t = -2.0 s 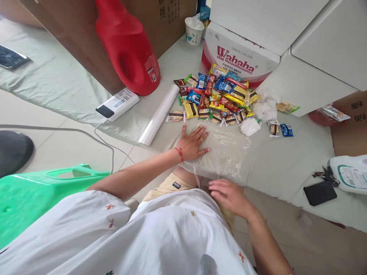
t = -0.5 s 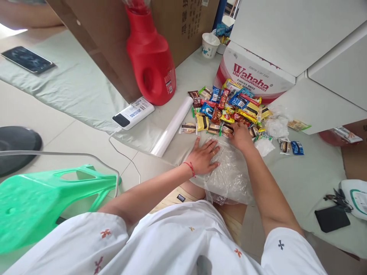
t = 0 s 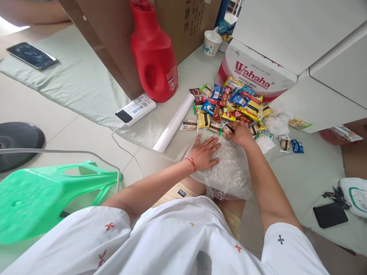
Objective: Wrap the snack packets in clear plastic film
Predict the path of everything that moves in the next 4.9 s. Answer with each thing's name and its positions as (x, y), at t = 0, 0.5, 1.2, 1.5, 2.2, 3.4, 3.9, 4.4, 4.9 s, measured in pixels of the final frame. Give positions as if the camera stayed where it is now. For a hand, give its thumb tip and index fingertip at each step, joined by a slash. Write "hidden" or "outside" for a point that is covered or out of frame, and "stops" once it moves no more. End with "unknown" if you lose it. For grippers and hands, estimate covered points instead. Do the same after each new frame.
clear plastic film sheet: (225, 170) (225, 169) (231, 170) (231, 169) (241, 177) (230, 171) (227, 160) (228, 174) (232, 179)
clear biscuit packet with dark stripe: (229, 130) (238, 161) (232, 165) (232, 165) (232, 165) (228, 165) (228, 160) (229, 165) (231, 174)
left hand: (220, 160)/(221, 145) (221, 160)/(221, 142) (219, 143)/(211, 131) (219, 140)/(220, 138) (239, 153)/(243, 155) (231, 167)/(232, 166) (235, 158)/(226, 135) (236, 164)/(236, 164) (230, 172)/(231, 176)
right hand: (224, 135)/(230, 127) (232, 161)/(239, 164) (200, 186)/(210, 176) (219, 185)/(217, 184) (259, 192)/(254, 192) (233, 171)/(232, 158) (229, 174)/(227, 158) (229, 174)/(225, 166) (239, 198)/(236, 184)

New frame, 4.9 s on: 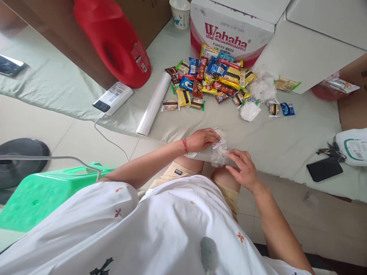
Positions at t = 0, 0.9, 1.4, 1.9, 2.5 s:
clear plastic film sheet: (218, 149) (220, 137) (220, 136) (213, 140) (221, 140)
clear biscuit packet with dark stripe: (218, 145) (220, 137) (220, 136) (214, 140) (221, 140)
left hand: (215, 142)/(218, 147) (220, 143)/(218, 136) (216, 131)/(215, 131) (212, 131)/(210, 128) (216, 132)/(223, 133)
right hand: (226, 165)/(222, 153) (226, 129)/(224, 129) (222, 130)/(220, 129) (219, 135)/(218, 131) (222, 145)/(223, 137)

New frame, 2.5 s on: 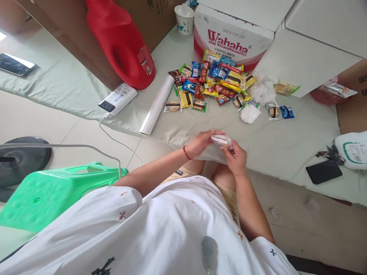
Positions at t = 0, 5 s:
right hand: (222, 146)/(223, 138) (327, 83)/(335, 81)

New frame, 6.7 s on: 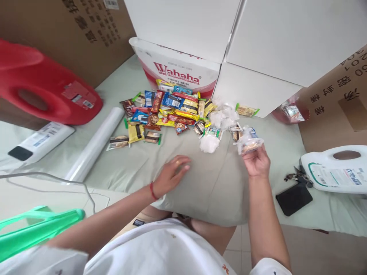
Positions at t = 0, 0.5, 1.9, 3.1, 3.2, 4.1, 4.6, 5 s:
film-wrapped snack packet: (250, 142) (203, 149) (203, 151) hidden hidden hidden hidden hidden
crumpled clear plastic film: (209, 143) (209, 143) (209, 143) (221, 146) (222, 147) (207, 150) (209, 158) (242, 125)
left hand: (188, 167)/(192, 162) (206, 146)/(209, 143) (204, 148)/(209, 141) (204, 146)/(207, 149) (203, 145)/(204, 144) (203, 145)/(202, 144) (204, 150)/(206, 149) (199, 142)/(205, 143)
right hand: (258, 143)/(254, 139) (209, 149)/(212, 143) (202, 152)/(206, 145) (247, 145)/(248, 147) (247, 147)/(248, 149) (215, 149)/(218, 147) (212, 159)/(214, 159) (240, 122)/(246, 124)

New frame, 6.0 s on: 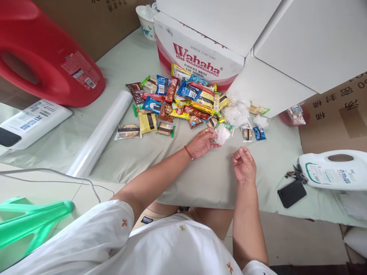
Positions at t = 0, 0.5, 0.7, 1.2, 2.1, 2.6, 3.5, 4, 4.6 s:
crumpled clear plastic film: (222, 134) (231, 148) (232, 151) (228, 149) (236, 151) (227, 179) (219, 172) (218, 179) (216, 191)
left hand: (218, 136)/(213, 136) (220, 138)/(215, 138) (221, 140)/(215, 139) (224, 150)/(220, 148) (229, 153)/(223, 153) (206, 166)/(195, 157) (194, 156)/(192, 152) (205, 171)/(204, 171) (202, 203)/(206, 200)
right hand: (239, 149)/(240, 151) (241, 150)/(242, 154) (243, 156)/(244, 158) (227, 149)/(228, 142) (250, 165)/(251, 165) (266, 187)/(266, 184) (252, 196)/(253, 193) (241, 195)/(241, 194) (220, 178)/(221, 177)

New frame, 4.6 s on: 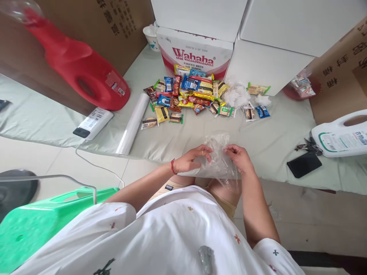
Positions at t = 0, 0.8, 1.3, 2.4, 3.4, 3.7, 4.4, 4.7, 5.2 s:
crumpled clear plastic film: (220, 158) (217, 154) (219, 149) (208, 145) (214, 144) (216, 144) (216, 144) (215, 145) (206, 145)
red and yellow snack bars: hidden hidden hidden (198, 95) (207, 141) (208, 142) (213, 136) (210, 141) (212, 142)
left hand: (207, 164)/(211, 163) (197, 133)/(195, 137) (203, 137)/(204, 138) (200, 140)/(203, 131) (198, 140)/(202, 128) (198, 139)/(201, 132) (200, 153)/(203, 130) (199, 155)/(203, 130) (198, 155)/(202, 129)
right hand: (224, 150)/(225, 150) (233, 144)/(239, 146) (229, 135)/(232, 136) (213, 125)/(210, 125) (207, 142)/(211, 140) (209, 143)/(213, 139) (209, 140)/(216, 136) (210, 130)/(216, 127) (188, 95)/(189, 92)

